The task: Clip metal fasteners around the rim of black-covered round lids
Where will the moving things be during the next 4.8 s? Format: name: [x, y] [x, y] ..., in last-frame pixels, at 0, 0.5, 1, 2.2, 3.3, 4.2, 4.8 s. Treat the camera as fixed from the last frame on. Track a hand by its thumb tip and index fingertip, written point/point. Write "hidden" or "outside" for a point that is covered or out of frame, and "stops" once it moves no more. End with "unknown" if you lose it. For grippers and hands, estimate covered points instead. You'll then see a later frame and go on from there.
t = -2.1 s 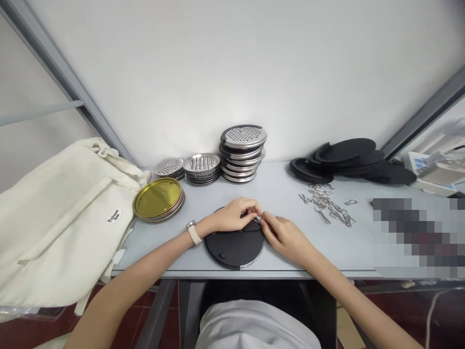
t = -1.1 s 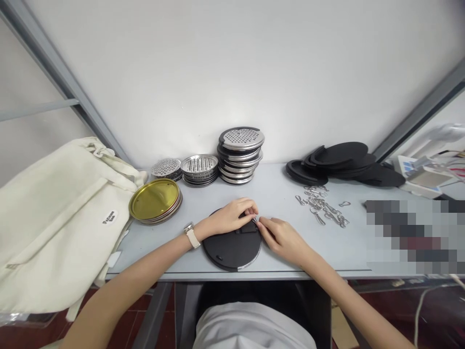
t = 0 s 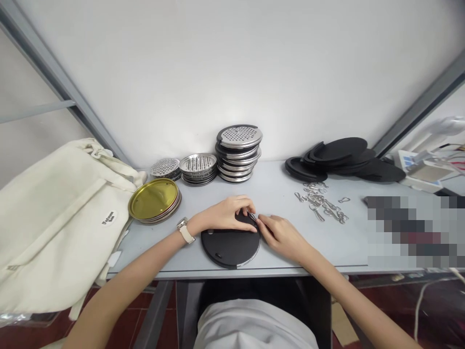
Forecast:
left hand: [256, 233]/[255, 217] [256, 233]/[256, 222] [255, 232]/[258, 220] [254, 214]/[253, 214] [257, 224]/[255, 218] [256, 232]/[258, 220] [256, 233]/[260, 221]

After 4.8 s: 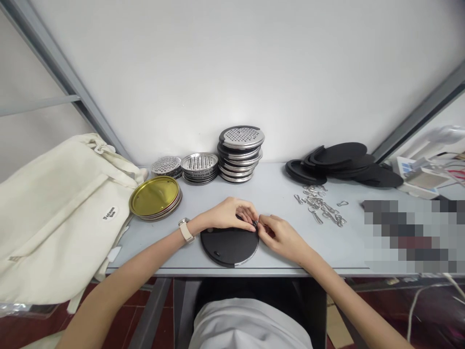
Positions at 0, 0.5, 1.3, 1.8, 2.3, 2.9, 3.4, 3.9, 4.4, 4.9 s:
left hand: [256, 232]/[260, 222] [257, 219]/[258, 218] [254, 214]/[255, 216] [252, 213]/[253, 214] [254, 214]/[253, 217] [256, 234]/[256, 216] [258, 233]/[252, 226] [257, 232]/[250, 230] [257, 234]/[246, 226] [258, 232]/[248, 225]
right hand: [260, 226]/[265, 236] [260, 222]/[265, 231] [259, 223]/[263, 232] stops

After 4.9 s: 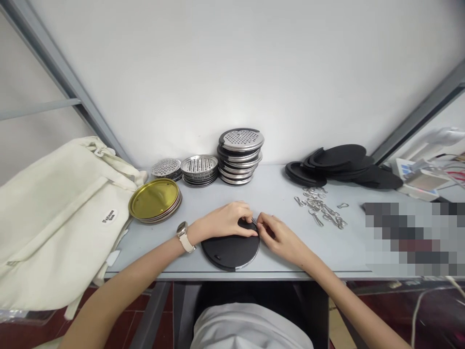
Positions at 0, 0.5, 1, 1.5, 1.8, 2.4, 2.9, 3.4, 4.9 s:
left hand: [259, 235]/[248, 228] [258, 235]/[247, 226] [259, 235]/[258, 215] [257, 231]/[258, 217] [257, 230]/[259, 221] [255, 221]/[257, 225] [257, 222]/[257, 221] [260, 224]/[257, 217] [249, 231]/[255, 220]
right hand: [260, 226]/[261, 233] [258, 225]/[261, 233] [258, 225]/[262, 234] [259, 226]/[262, 234] [259, 225]/[263, 234] [258, 226]/[261, 232] [262, 220]/[260, 224] [265, 218]/[262, 221] [256, 224]/[254, 231]

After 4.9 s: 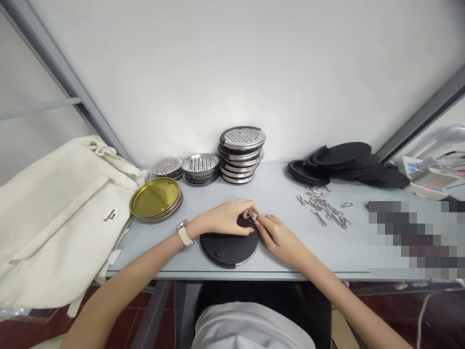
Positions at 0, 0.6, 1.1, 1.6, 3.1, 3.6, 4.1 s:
left hand: [250, 230]/[257, 219] [252, 231]/[260, 219] [253, 232]/[259, 216] [255, 231]/[259, 216] [259, 230]/[258, 217] [257, 218]/[255, 220] [258, 219]/[253, 217]
right hand: [258, 224]/[256, 231] [259, 227]/[260, 235] [259, 226]/[262, 237] [260, 225]/[265, 236] [260, 222]/[264, 231] stops

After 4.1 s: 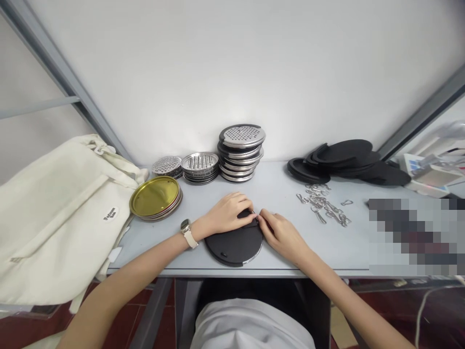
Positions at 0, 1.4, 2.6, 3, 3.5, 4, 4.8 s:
left hand: [257, 217]/[252, 215] [252, 213]/[256, 219] [259, 228]/[261, 209] [258, 228]/[259, 211] [259, 228]/[259, 213] [262, 230]/[261, 215] [260, 229]/[259, 219]

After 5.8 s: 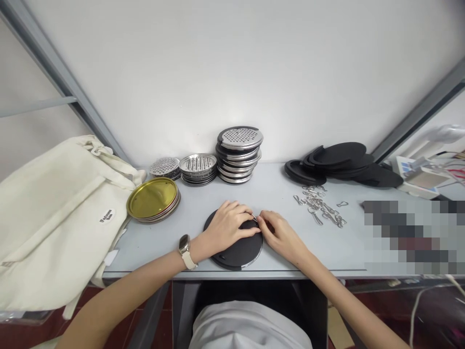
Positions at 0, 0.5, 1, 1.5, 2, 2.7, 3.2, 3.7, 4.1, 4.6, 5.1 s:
right hand: [259, 218]/[262, 230] [258, 218]/[261, 230] [259, 222]/[264, 231] [262, 222]/[264, 227] [263, 224]/[262, 231] [261, 224]/[266, 233] [264, 227]/[271, 236] [266, 230]/[272, 236] [262, 224]/[267, 232] stops

